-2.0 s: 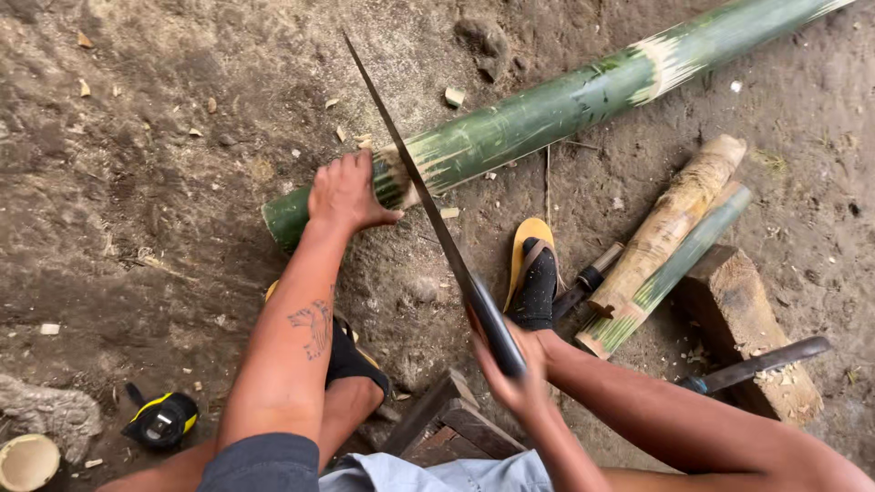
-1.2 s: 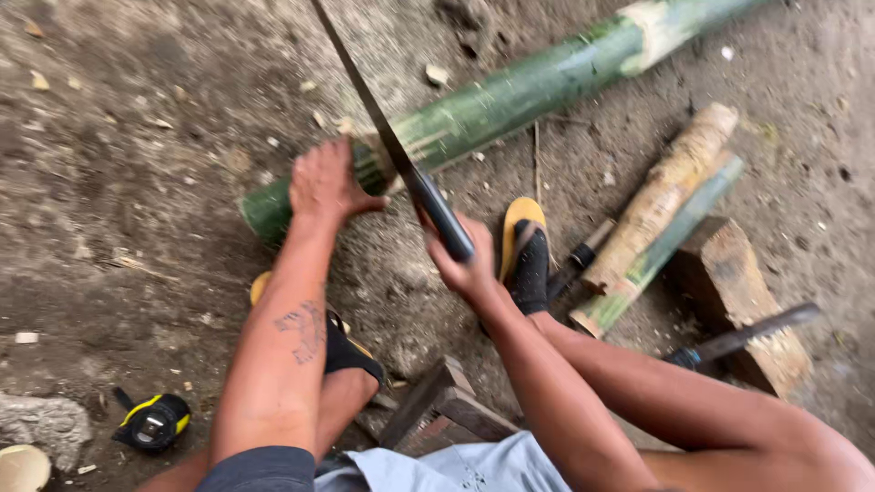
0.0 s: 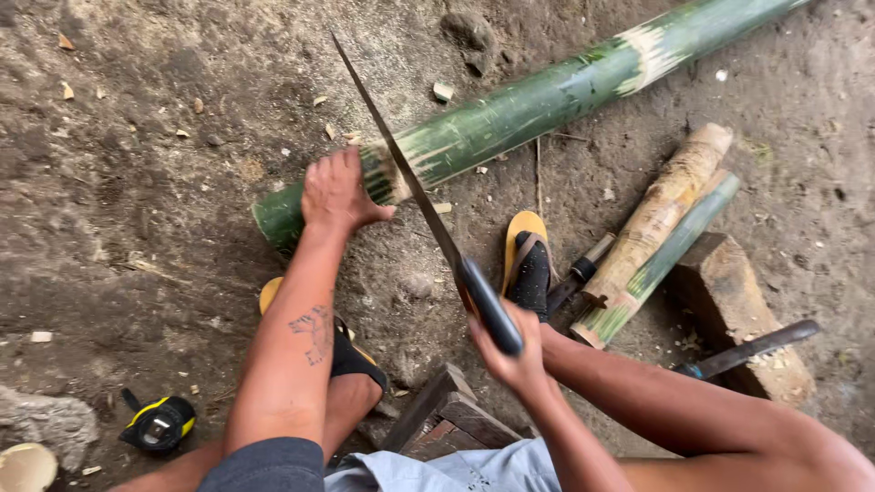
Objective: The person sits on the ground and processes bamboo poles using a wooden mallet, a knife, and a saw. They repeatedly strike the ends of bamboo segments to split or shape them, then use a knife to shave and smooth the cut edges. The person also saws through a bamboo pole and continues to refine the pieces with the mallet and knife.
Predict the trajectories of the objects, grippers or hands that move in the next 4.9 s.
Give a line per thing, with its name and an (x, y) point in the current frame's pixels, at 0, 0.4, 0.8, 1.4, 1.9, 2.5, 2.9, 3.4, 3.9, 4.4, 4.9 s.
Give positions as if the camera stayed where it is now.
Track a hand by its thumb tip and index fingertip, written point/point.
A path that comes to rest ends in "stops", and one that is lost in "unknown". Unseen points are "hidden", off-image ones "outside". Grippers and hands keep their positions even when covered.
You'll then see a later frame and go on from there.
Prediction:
hand saw with orange and black handle: (431, 216) (418, 197) (364, 93) (541, 82) (708, 167) (786, 212) (767, 217) stops
wooden-handled chisel: (581, 273) (581, 273) (581, 273) (581, 273) (581, 273) (581, 273) (581, 274) (608, 251) (542, 198) (542, 180) (446, 138)
wooden log mallet: (659, 216) (659, 216) (659, 216) (659, 216) (659, 216) (659, 216) (659, 216) (659, 216) (659, 216) (646, 216) (662, 173)
left hand: (393, 218)/(350, 152) (393, 219)/(352, 153) (394, 218)/(351, 145) (378, 243)/(346, 169) (378, 233)/(337, 160) (594, 226)/(597, 217) (608, 260)/(597, 253) (580, 226)/(577, 227) (606, 183)/(591, 196) (620, 184)/(598, 173) (508, 170)/(478, 150)
right hand: (472, 325)/(477, 323) (449, 298)/(448, 276) (406, 189)/(415, 182) (526, 181)/(530, 167) (586, 243)/(590, 253) (607, 243)/(629, 237) (577, 306)/(577, 296) (661, 263)/(653, 257) (606, 284)/(622, 288) (592, 277)/(653, 281) (684, 309)/(674, 280)

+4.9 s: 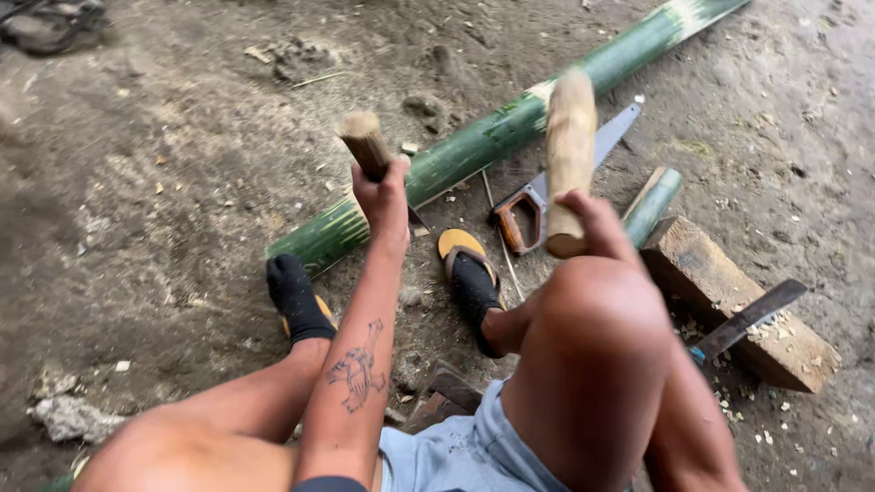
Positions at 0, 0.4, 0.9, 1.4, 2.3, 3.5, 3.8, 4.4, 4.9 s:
wooden-handled chisel: (381, 171) (309, 180) (303, 167) (307, 163) (312, 185) (408, 169) (407, 166) (399, 162) (387, 162)
wooden log mallet: (570, 161) (431, 105) (385, 206) (395, 223) (417, 201) (494, 140) (478, 152) (469, 149) (457, 150)
left hand: (400, 163)/(382, 159) (323, 165)/(309, 164) (310, 159)/(296, 152) (317, 156)/(306, 157) (313, 172)/(302, 171) (409, 142)/(403, 140) (418, 126)/(406, 138) (406, 125)/(395, 127) (396, 128)/(387, 136)
right hand: (560, 225)/(561, 214) (446, 162)/(470, 142) (393, 270)/(420, 245) (392, 256)/(416, 247) (405, 254)/(426, 219) (478, 228)/(499, 188) (455, 229)/(474, 198) (444, 224)/(469, 185) (443, 222)/(469, 170)

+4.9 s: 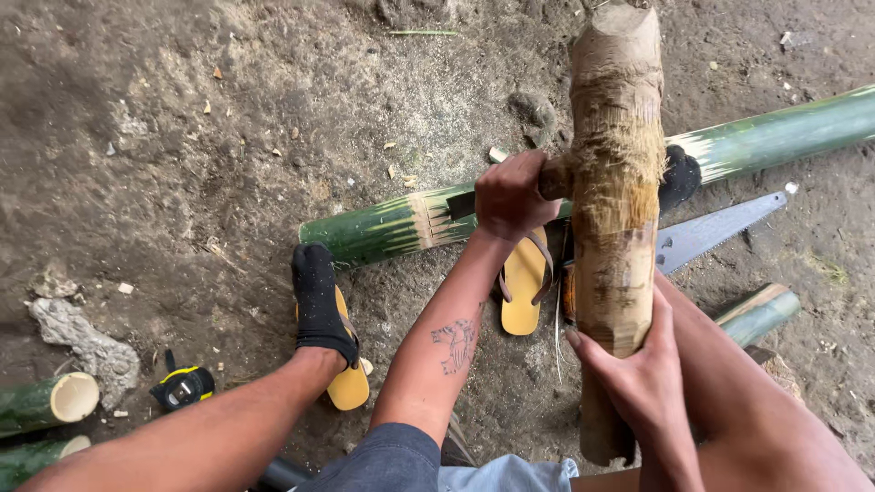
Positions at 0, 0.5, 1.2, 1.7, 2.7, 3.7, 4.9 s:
wooden-handled chisel: (514, 190) (516, 198) (503, 190) (501, 195) (453, 153) (494, 192) (469, 194)
wooden log mallet: (615, 232) (631, 233) (766, 215) (664, 214) (569, 249) (593, 218) (544, 220)
left hand: (554, 173)/(539, 177) (557, 172)/(541, 174) (546, 164)/(531, 163) (541, 165)/(526, 170) (488, 139)/(475, 117) (529, 171)/(516, 170) (499, 161)/(489, 168)
right hand: (574, 337)/(633, 284) (583, 315)/(640, 265) (651, 310)/(714, 271) (604, 318)/(664, 271) (531, 316)/(571, 277) (545, 325)/(610, 264) (513, 310)/(580, 243)

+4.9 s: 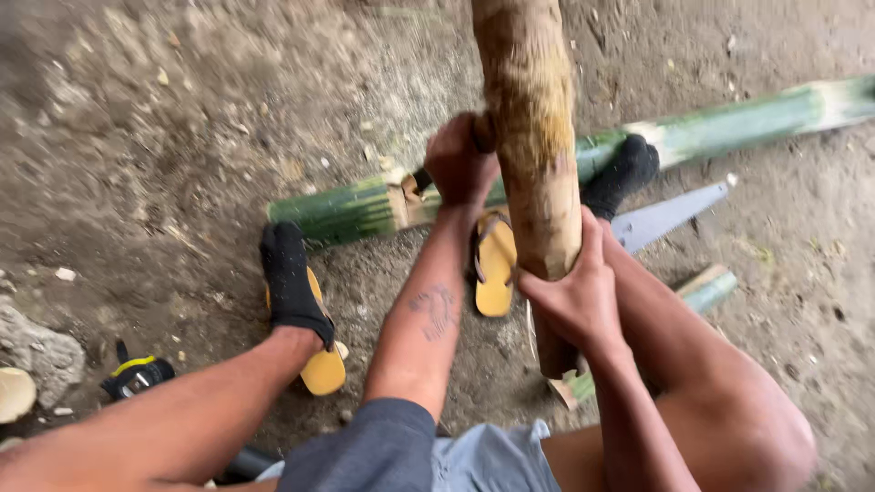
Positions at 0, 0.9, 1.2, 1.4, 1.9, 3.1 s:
wooden-handled chisel: (455, 157) (355, 98) (459, 156) (460, 156) (451, 149) (406, 125)
wooden log mallet: (540, 178) (558, 194) (595, 174) (600, 171) (566, 150) (503, 231)
left hand: (486, 122)/(477, 129) (393, 63)/(359, 44) (498, 139)/(485, 135) (500, 142)/(484, 135) (490, 126)/(471, 124) (430, 101)/(423, 93)
right hand: (508, 270)/(574, 202) (519, 284)/(572, 226) (530, 279)/(589, 225) (538, 285)/(594, 232) (507, 272)/(585, 207) (491, 294)/(538, 241)

